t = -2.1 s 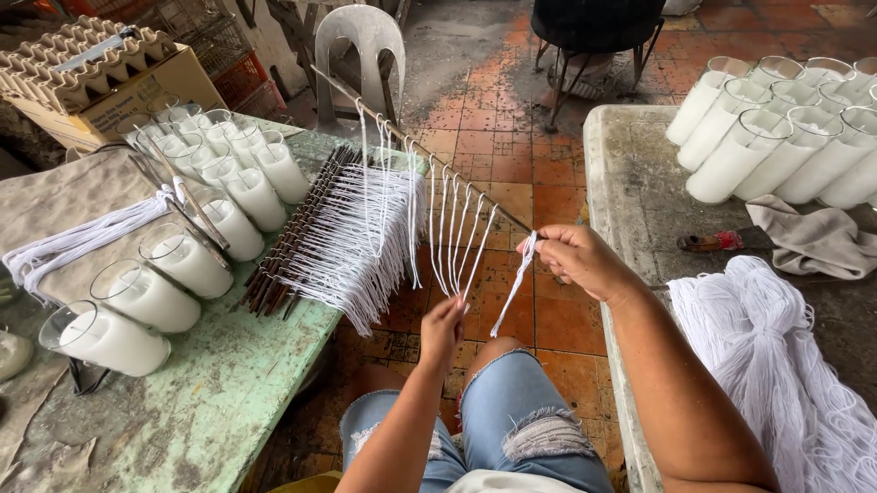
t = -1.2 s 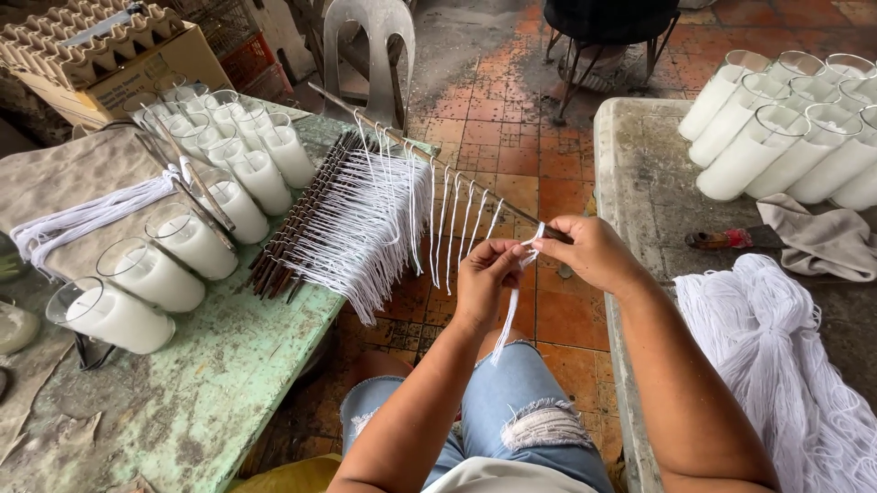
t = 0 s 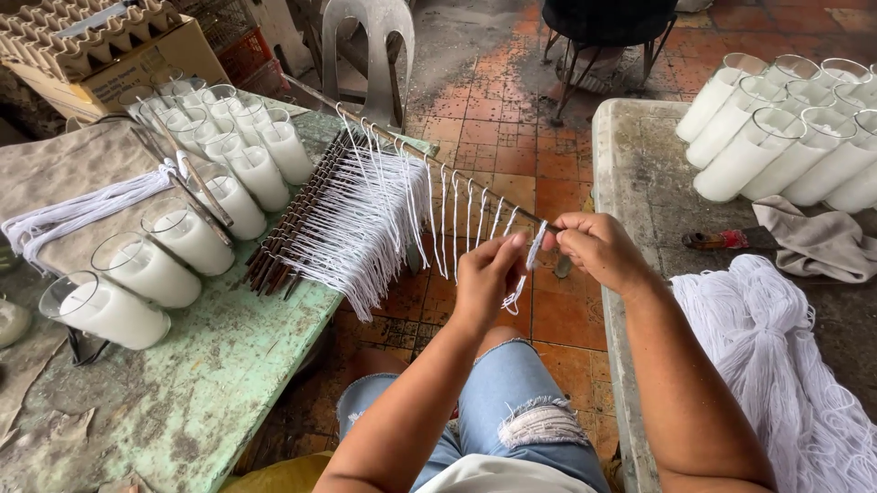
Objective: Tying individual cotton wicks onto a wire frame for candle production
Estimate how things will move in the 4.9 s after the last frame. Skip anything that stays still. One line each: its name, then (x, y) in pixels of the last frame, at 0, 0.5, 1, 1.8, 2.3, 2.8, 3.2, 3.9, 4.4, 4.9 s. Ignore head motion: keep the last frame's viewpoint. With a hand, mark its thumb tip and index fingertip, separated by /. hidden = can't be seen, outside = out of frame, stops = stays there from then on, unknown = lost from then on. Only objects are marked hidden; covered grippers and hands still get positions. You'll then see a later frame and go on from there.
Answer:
thin rod with spaced hanging wicks: (422, 155) (434, 147) (414, 128) (420, 124) (415, 127) (431, 121) (421, 121) (413, 111) (420, 143) (418, 175)
left hand: (522, 237)/(525, 263) (521, 210)/(523, 212) (544, 240)/(539, 240) (534, 229)/(526, 225) (504, 209)/(503, 217) (442, 321)/(446, 318) (539, 251)/(529, 240) (507, 228)/(514, 235) (534, 250)/(537, 252) (542, 259)/(552, 256)
right hand: (559, 237)/(547, 247) (553, 223)/(551, 223) (544, 226)/(543, 228) (539, 227)/(539, 227) (544, 237)/(540, 237) (550, 230)/(547, 229) (539, 232)/(537, 232) (547, 221)/(545, 234) (562, 213)/(555, 216) (574, 220)/(544, 206)

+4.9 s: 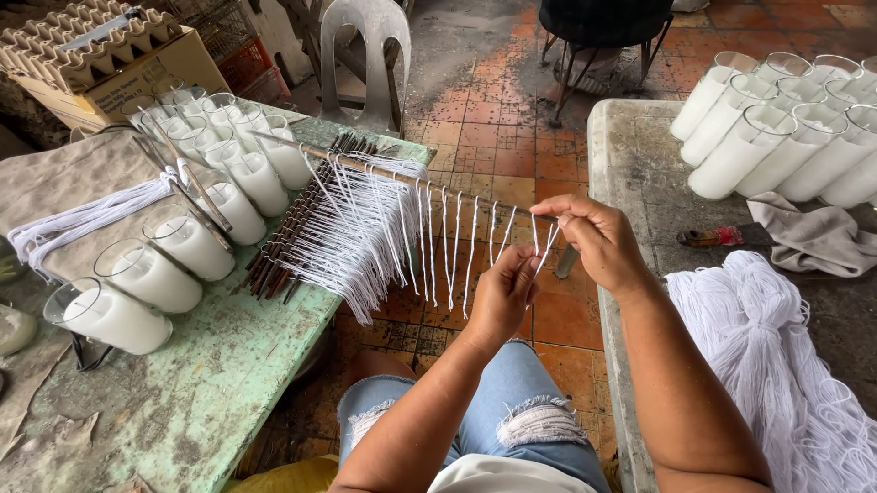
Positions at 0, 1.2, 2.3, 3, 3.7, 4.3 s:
thin rod with spaced hanging wicks: (411, 179) (459, 220) (452, 233) (463, 232) (463, 239) (428, 197)
left hand: (536, 260)/(547, 257) (274, 259)/(318, 224) (328, 264)/(374, 237) (324, 263)/(377, 237) (290, 270)/(292, 261) (343, 276)/(335, 299)
right hand: (566, 221)/(536, 207) (650, 219)/(627, 215) (641, 224)/(619, 221) (648, 224)/(625, 219) (627, 218)/(608, 217) (586, 209)/(593, 194)

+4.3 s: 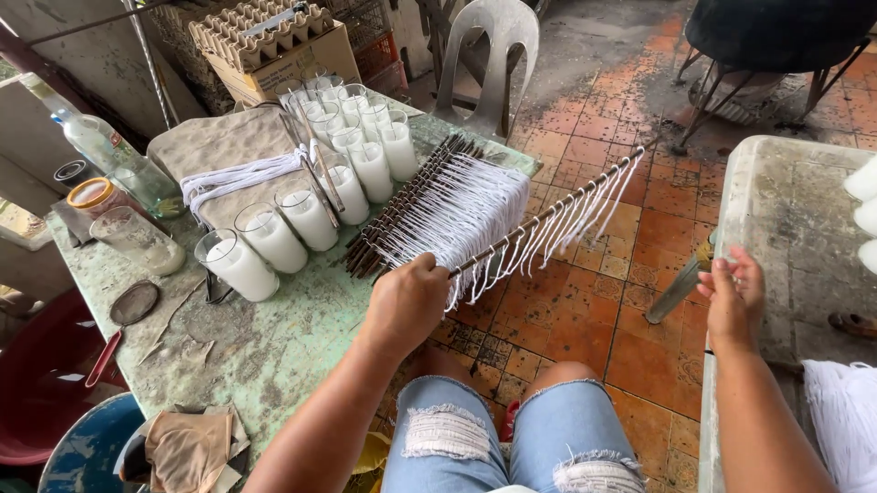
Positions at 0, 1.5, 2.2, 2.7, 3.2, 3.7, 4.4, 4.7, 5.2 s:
thin rod with spaced hanging wicks: (541, 215) (413, 179) (411, 180) (420, 187) stops
thin rod with bunched white wicks: (306, 162) (306, 162) (306, 162) (306, 162) (309, 158) (302, 152) (358, 58) (554, 101) (539, 193)
left hand: (442, 277)/(430, 297) (374, 248)/(379, 247) (377, 251)/(380, 250) (330, 208)/(325, 235) (337, 207)/(341, 222) (333, 191)/(333, 205) (423, 181)/(422, 193) (604, 254)/(598, 257) (504, 167)/(530, 166)
right hand: (720, 259)/(731, 244) (606, 298)/(605, 274) (606, 300)/(604, 276) (606, 302)/(605, 279) (603, 302)/(601, 277) (594, 304)/(590, 281) (574, 228)/(556, 204) (559, 208)/(551, 202) (671, 268)/(669, 246)

